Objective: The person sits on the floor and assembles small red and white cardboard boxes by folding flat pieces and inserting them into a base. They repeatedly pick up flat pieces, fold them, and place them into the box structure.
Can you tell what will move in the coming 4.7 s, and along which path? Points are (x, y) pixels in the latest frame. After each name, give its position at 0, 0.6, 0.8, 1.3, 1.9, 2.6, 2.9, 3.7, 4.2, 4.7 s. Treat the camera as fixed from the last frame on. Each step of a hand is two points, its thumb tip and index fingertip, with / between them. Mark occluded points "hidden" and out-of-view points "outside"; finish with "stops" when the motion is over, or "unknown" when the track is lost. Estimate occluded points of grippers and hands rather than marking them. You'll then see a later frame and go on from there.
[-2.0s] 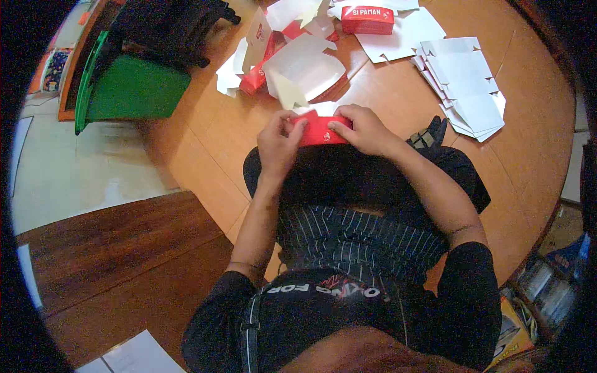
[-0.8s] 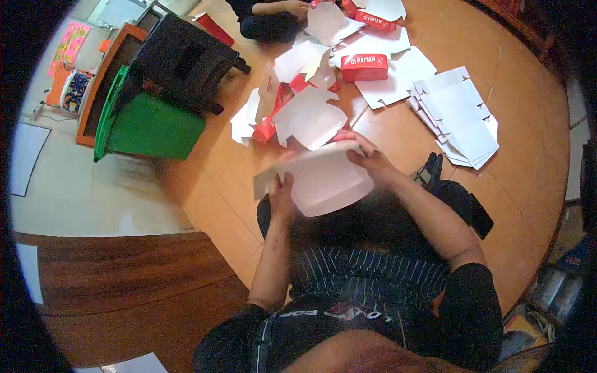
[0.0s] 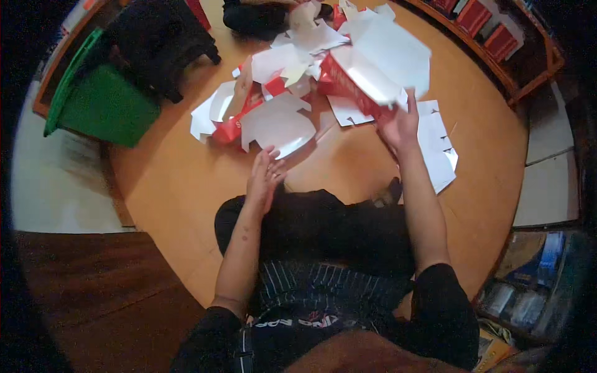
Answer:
red and white cardboard box: (371, 73) (350, 58) stops
red and white cardboard box: (435, 145) (425, 136) (422, 133) (424, 131) (424, 131) (418, 115) (325, 107) (296, 186) (308, 192) (312, 196)
left hand: (260, 153)/(269, 148) (274, 162)/(283, 161) (274, 165)/(282, 164) (277, 167)/(283, 166) (278, 167)/(284, 166) (279, 169)/(277, 162) (314, 185)/(313, 162) (277, 211)/(272, 206) (282, 210)/(275, 207) (292, 214)/(285, 208)
right hand: (400, 96)/(377, 94) (386, 123)/(391, 109) (383, 118)/(386, 109) (380, 120)/(383, 109) (383, 124)/(382, 109) (415, 99)/(414, 100) (340, 166)/(334, 157) (307, 203)/(312, 206) (308, 208)/(310, 207) (312, 212)/(310, 207)

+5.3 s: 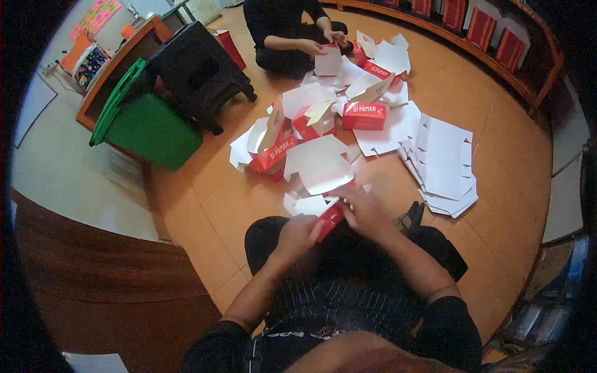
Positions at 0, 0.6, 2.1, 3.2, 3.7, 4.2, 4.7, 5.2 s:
red and white cardboard box: (322, 211) (324, 195) (306, 182) (296, 206) (301, 204) (294, 208) (316, 199) (314, 201)
left hand: (321, 224)/(316, 224) (313, 211)/(309, 213) (293, 197)/(298, 190) (302, 216)/(298, 221) (314, 217)/(313, 221) (316, 217)/(316, 219) (302, 204)/(299, 189) (305, 205)/(301, 202)
right hand: (343, 205)/(341, 199) (346, 184)/(347, 172) (326, 219)/(337, 188) (341, 191)/(342, 190) (340, 192)/(343, 189) (327, 211)/(329, 203) (334, 208)/(336, 206) (330, 212)/(334, 211)

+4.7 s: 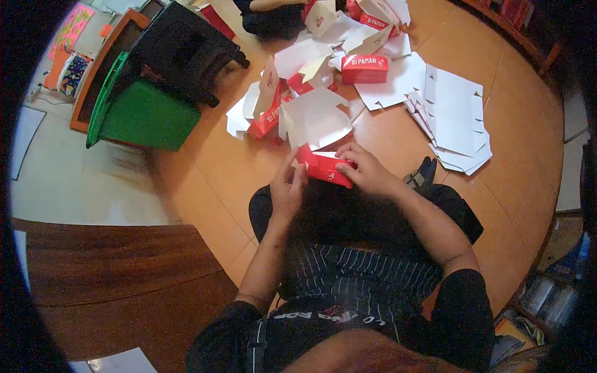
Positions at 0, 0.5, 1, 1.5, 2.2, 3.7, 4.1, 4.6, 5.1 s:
red and white cardboard box: (319, 159) (317, 162) (321, 150) (323, 180) (230, 70) (242, 76) hidden hidden hidden
red and white cardboard box: (457, 112) (457, 112) (457, 112) (457, 112) (457, 112) (452, 91) (363, 131) (376, 176) (378, 193)
left hand: (303, 166)/(299, 150) (308, 166)/(303, 164) (321, 175)/(294, 155) (293, 174)/(294, 157) (246, 110)/(266, 106) (315, 149)/(318, 145) (349, 154)/(358, 125) (375, 190)/(373, 182) (384, 198)/(379, 200)
right hand: (339, 167)/(341, 164) (334, 172)/(339, 170) (332, 182)/(335, 177) (356, 148)/(341, 137) (394, 111)/(385, 107) (480, 106)/(480, 105) (437, 134)/(430, 137) (426, 148)/(434, 141) (403, 185)/(404, 172)

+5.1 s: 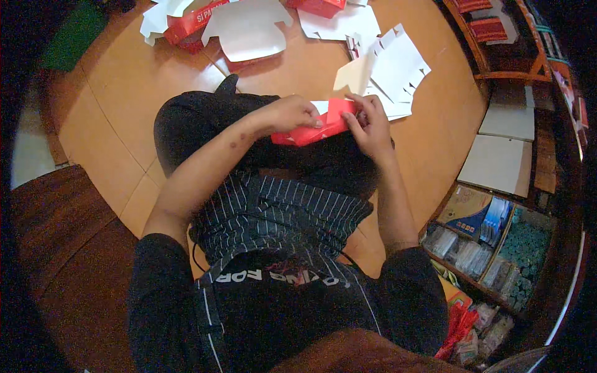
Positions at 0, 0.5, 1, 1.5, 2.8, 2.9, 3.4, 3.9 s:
red and white cardboard box: (325, 117) (316, 113) (328, 92) (316, 81) (190, 84) (174, 87) (209, 78) (233, 80)
left hand: (319, 125)/(310, 127) (317, 124)/(312, 123) (294, 86)/(291, 81) (307, 105)/(302, 96) (210, 133)/(209, 125) (201, 128)/(196, 124) (225, 101)/(215, 105) (235, 98)/(228, 96)
right hand: (346, 115)/(349, 102) (332, 129)/(333, 122) (346, 99)/(349, 98) (335, 106)/(339, 103) (254, 81)/(244, 48) (246, 87)/(233, 61) (262, 76)/(265, 67) (267, 82)/(267, 75)

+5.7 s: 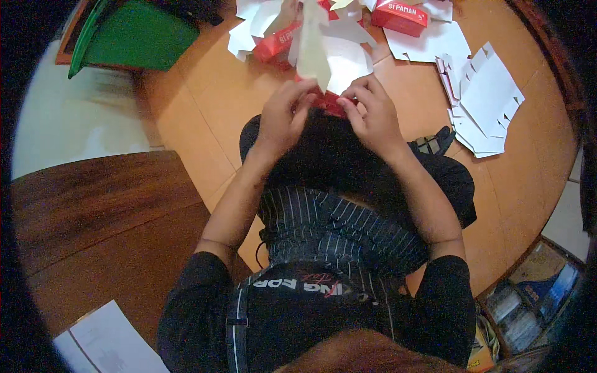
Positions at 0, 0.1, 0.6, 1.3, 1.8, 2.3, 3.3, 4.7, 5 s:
red and white cardboard box: (328, 75) (327, 70) (335, 113) outside (257, 28) stops
red and white cardboard box: (488, 91) (488, 91) (488, 91) (488, 91) (488, 91) (461, 80) (392, 107) (369, 107) (350, 83)
left hand: (314, 102)/(311, 85) (314, 98)/(295, 76) (289, 91)/(300, 83) (305, 49)/(310, 50) (341, 70)/(347, 70) (403, 107)/(414, 85) (398, 151)/(400, 133) (363, 100)/(358, 98) (324, 61)/(322, 63)
right hand: (344, 103)/(347, 100) (339, 107)/(342, 105) (372, 76)/(362, 74) (436, 58)/(435, 56) (472, 86)/(477, 88) (480, 108)/(475, 103) (383, 155)/(414, 128) (419, 129)/(416, 130) (483, 120)/(480, 118)

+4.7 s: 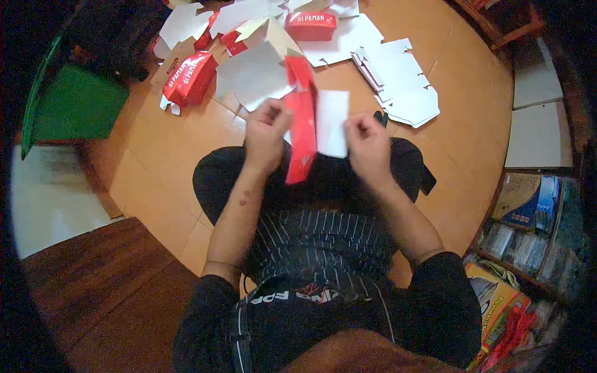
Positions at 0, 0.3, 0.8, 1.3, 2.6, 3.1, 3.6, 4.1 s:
red and white cardboard box: (297, 117) (273, 100) (288, 119) (272, 148) (238, 176) (217, 127) (220, 127) (216, 150)
flat white cardboard box blank: (332, 123) hidden hidden hidden (325, 99) (378, 60) (368, 92) (368, 92)
left hand: (289, 112)/(284, 111) (246, 88)/(245, 90) (294, 106)/(290, 102) (279, 111)/(275, 105) (229, 130)/(230, 123) (174, 107)/(169, 86) (202, 198)/(219, 167) (220, 174)/(218, 183)
right hand: (348, 121)/(345, 123) (404, 92)/(401, 91) (340, 99)/(346, 74) (355, 99)/(358, 79) (349, 90)/(347, 79) (410, 92)/(413, 88) (271, 98)/(269, 53) (245, 140)/(248, 133)

